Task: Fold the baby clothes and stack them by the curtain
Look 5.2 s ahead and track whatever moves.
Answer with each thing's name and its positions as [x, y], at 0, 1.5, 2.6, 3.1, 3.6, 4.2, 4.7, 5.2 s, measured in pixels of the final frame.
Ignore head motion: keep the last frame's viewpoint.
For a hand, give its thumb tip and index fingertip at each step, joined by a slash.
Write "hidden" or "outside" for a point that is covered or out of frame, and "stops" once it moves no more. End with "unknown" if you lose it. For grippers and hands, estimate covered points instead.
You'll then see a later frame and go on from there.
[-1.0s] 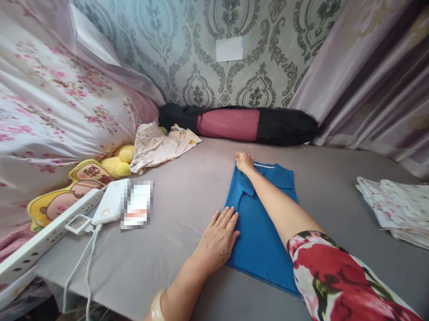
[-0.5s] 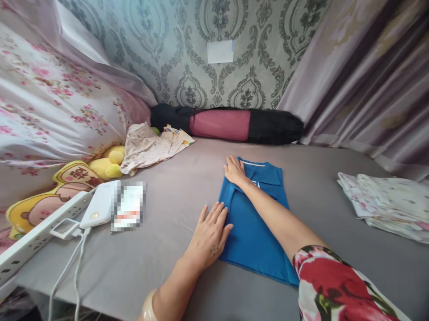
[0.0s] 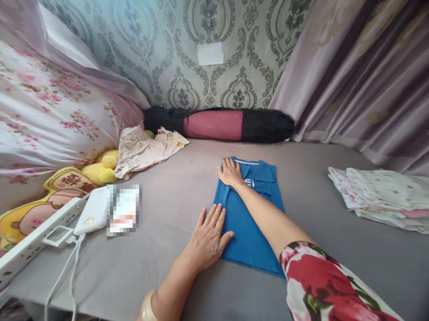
left hand: [233, 235]/[228, 210] [187, 208]/[190, 198] [225, 225]/[229, 215] [226, 226]/[228, 216] [229, 226]/[230, 216] [228, 228]/[230, 217] [228, 228]/[230, 218] [230, 231]/[230, 215]
right hand: [219, 167]/[224, 160] [196, 228]/[199, 206] [244, 167]/[244, 167] [229, 173]/[224, 171] [220, 171]/[224, 164] [217, 169]/[224, 161] [216, 174]/[223, 166] [219, 172]/[225, 165]

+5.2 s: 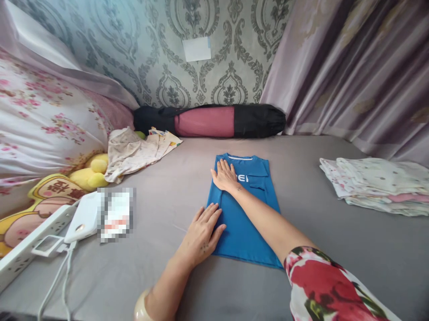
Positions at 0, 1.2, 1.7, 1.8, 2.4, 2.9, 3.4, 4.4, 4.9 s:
blue baby T-shirt: [243, 203] [244, 202] [246, 205] [245, 204] [245, 204] [245, 202] [244, 195] stops
left hand: [224, 226]/[224, 211] [226, 227]/[225, 212] [223, 244]/[218, 229] [222, 256]/[216, 237] [207, 253]/[219, 247] [206, 235]/[213, 228] [210, 216]/[209, 212] [243, 241]/[242, 216] [236, 231]/[236, 209]
right hand: [212, 169]/[218, 162] [246, 180]/[251, 170] [277, 230]/[271, 235] [275, 245]/[271, 247] [288, 266]/[270, 250] [285, 246]/[273, 240] [279, 225]/[273, 220] [244, 251]/[238, 223] [250, 255]/[241, 227]

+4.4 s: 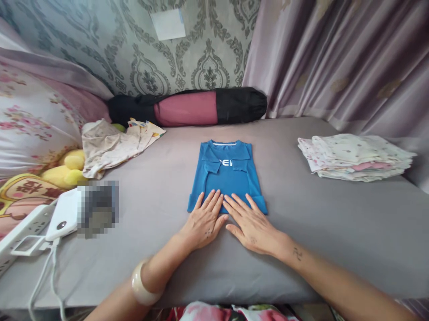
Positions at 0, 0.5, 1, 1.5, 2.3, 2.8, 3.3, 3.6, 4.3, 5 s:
left hand: [227, 218]/[226, 196] [220, 210]/[220, 190] [216, 207]/[219, 191] [214, 206]/[213, 187] [207, 200]/[203, 184] [222, 215]/[225, 207] [222, 215]/[225, 212] [220, 211]/[223, 212] [221, 209]/[221, 203] [190, 204]/[207, 193]
right hand: [227, 226]/[222, 202] [233, 228]/[224, 206] [235, 226]/[226, 205] [239, 220]/[232, 198] [247, 203]/[248, 183] [239, 221]/[230, 200] [239, 222]/[229, 204] [240, 221]/[231, 202] [257, 202]/[243, 190] [266, 203]/[246, 192]

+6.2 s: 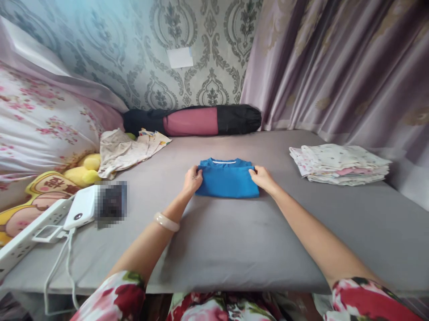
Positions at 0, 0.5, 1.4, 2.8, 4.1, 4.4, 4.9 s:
left hand: [200, 171]/[202, 174] [202, 161]/[203, 162] [209, 160]/[206, 157] [219, 169]/[217, 162] [214, 167]/[207, 160] [213, 167]/[205, 161] [220, 168]/[213, 160]
right hand: [250, 171]/[250, 175] [248, 161]/[248, 162] [246, 160]/[245, 158] [222, 171]/[220, 163] [238, 165]/[245, 160] [238, 166]/[247, 161] [229, 169]/[234, 160]

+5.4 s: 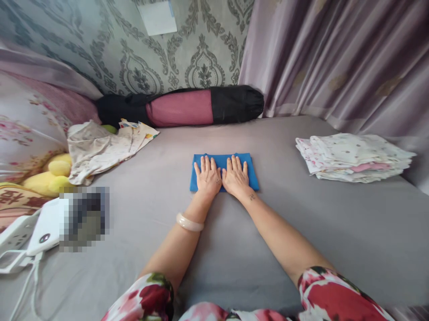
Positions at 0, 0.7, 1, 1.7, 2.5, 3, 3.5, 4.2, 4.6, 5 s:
left hand: [219, 168]/[212, 158] [185, 150]/[188, 149] [173, 157]/[175, 154] [171, 160]/[172, 155] [169, 160]/[168, 157] [172, 156]/[173, 154] [209, 165]/[210, 157] stops
right hand: [224, 168]/[229, 158] [219, 166]/[221, 156] [212, 166]/[217, 156] [199, 165]/[205, 155] [188, 168]/[194, 157] [187, 176]/[191, 164] [221, 167]/[225, 157] [235, 164]/[241, 155] [237, 165]/[242, 156] [239, 171]/[243, 162]

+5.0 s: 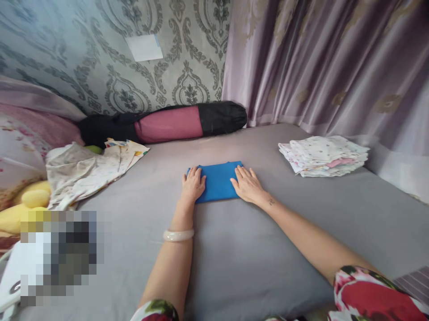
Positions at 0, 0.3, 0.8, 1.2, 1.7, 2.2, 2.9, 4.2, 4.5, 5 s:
blue baby T-shirt: [220, 182] [220, 181] [219, 183] [219, 182] [219, 179] [217, 154] [217, 176] stops
left hand: [205, 177]/[205, 170] [201, 173]/[204, 170] [200, 163]/[197, 163] [197, 170]/[198, 167] [192, 169]/[196, 167] [187, 143]/[191, 139] [191, 190]/[204, 184] [217, 177]/[213, 169] [215, 171]/[213, 164] [214, 171]/[213, 165]
right hand: [233, 178]/[235, 169] [234, 165]/[234, 168] [235, 167]/[230, 165] [234, 167]/[231, 165] [237, 164]/[231, 159] [241, 143]/[236, 140] [247, 183]/[238, 183] [219, 177]/[216, 168] [217, 172]/[213, 164] [217, 172]/[214, 164]

